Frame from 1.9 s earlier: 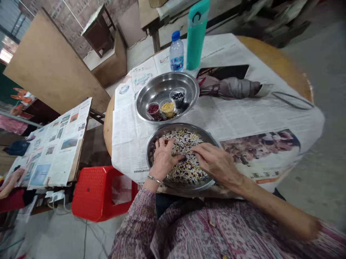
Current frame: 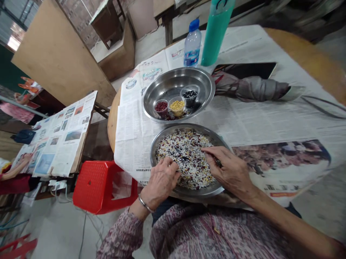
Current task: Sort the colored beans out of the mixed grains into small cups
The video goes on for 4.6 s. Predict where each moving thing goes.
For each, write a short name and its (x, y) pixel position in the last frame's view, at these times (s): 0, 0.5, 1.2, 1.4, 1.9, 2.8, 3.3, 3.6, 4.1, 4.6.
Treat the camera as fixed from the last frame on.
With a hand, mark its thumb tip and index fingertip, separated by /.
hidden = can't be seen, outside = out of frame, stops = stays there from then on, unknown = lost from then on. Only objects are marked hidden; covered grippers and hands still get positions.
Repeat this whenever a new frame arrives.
left hand: (179, 174)/(179, 171) (181, 158)/(186, 156) (192, 151)/(197, 147) (169, 151)/(176, 146) (192, 169)/(197, 170) (183, 164)/(185, 160) (184, 179)/(185, 169) (194, 161)/(202, 155) (184, 160)/(190, 158) (193, 158)/(199, 154)

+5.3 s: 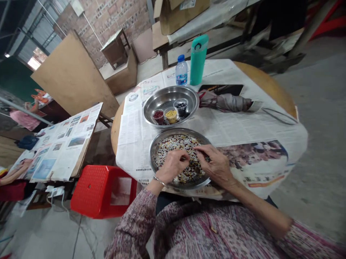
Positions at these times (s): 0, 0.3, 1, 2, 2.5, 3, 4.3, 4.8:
pinch of red beans: hidden (192, 150) (186, 155) (161, 115) hidden hidden hidden hidden
left hand: (186, 159)/(189, 161) (191, 155)/(194, 151) (181, 158)/(184, 157) (159, 116)/(161, 118) (159, 117)/(161, 118) (171, 154)/(173, 155) (183, 161)/(191, 159) (181, 156)/(186, 155)
right hand: (199, 152)/(193, 149) (200, 155)/(196, 153) (202, 158)/(197, 155) (200, 158)/(196, 155) (200, 157)/(196, 155) (201, 157)/(196, 155) (203, 157)/(198, 153) (205, 157)/(199, 152)

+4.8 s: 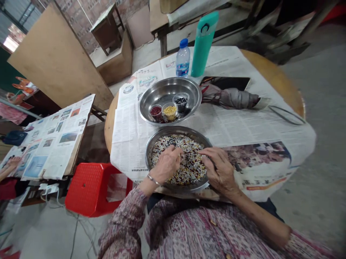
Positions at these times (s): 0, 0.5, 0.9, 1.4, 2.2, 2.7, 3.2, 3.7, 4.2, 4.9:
pinch of yellow beans: hidden hidden hidden hidden hidden (180, 146) (166, 111) (167, 109) hidden hidden
left hand: (178, 156)/(183, 155) (184, 156)/(185, 156) (165, 168)/(169, 167) (161, 169)/(165, 168) (159, 167)/(164, 165) (161, 166)/(165, 167) (162, 167)/(166, 166) (163, 167)/(166, 166) (163, 166)/(166, 166) (161, 166)/(160, 161)
right hand: (204, 159)/(198, 154) (205, 158)/(199, 155) (198, 160)/(195, 157) (179, 158)/(171, 159) (186, 151)/(182, 151) (184, 151)/(180, 153) (167, 110)/(166, 112) (167, 109)/(167, 111) (182, 158)/(182, 161) (181, 148)/(176, 150)

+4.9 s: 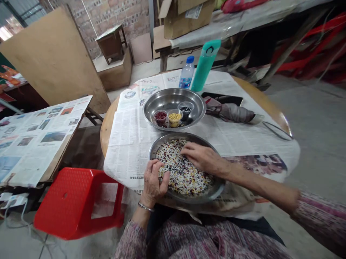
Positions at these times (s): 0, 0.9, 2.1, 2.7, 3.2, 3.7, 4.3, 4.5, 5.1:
right hand: (186, 155)/(180, 157) (176, 188)/(167, 185) (187, 164)/(184, 161) (159, 155)/(160, 150) (193, 176)/(188, 178) (182, 146)/(175, 144) (175, 176)/(174, 173) (178, 174)/(176, 175) (182, 167)/(180, 168)

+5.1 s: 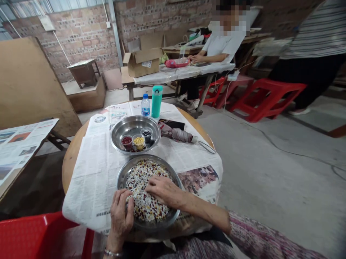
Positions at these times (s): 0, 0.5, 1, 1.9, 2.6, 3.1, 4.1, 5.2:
pinch of black beans: hidden (149, 172) (154, 134) (145, 134) hidden hidden hidden hidden
left hand: (129, 199)/(133, 195) (130, 200)/(133, 196) (132, 201)/(135, 200) (131, 201)/(135, 198) (130, 201)/(135, 198) (130, 199)/(134, 198) (152, 181)/(155, 176) (163, 196)/(155, 172)
right hand: (150, 193)/(148, 194) (151, 174)/(149, 176) (154, 134)/(152, 135) (146, 134)/(145, 135) (147, 147)/(147, 149) (155, 173)/(152, 174) (162, 183)/(160, 186) (170, 180)/(166, 175)

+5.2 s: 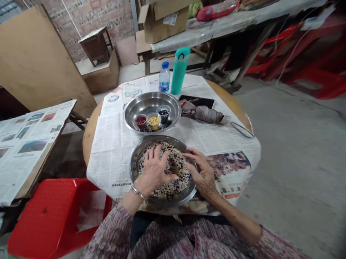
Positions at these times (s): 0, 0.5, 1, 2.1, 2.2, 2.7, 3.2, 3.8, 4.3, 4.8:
left hand: (176, 176)/(169, 152) (170, 172)/(174, 173) (150, 179)/(154, 177) (159, 160)/(156, 151) (165, 172)/(158, 154) (174, 166)/(179, 162) (164, 194)/(163, 173) (162, 177)/(155, 158) (178, 179)/(183, 177) (171, 178)/(171, 162)

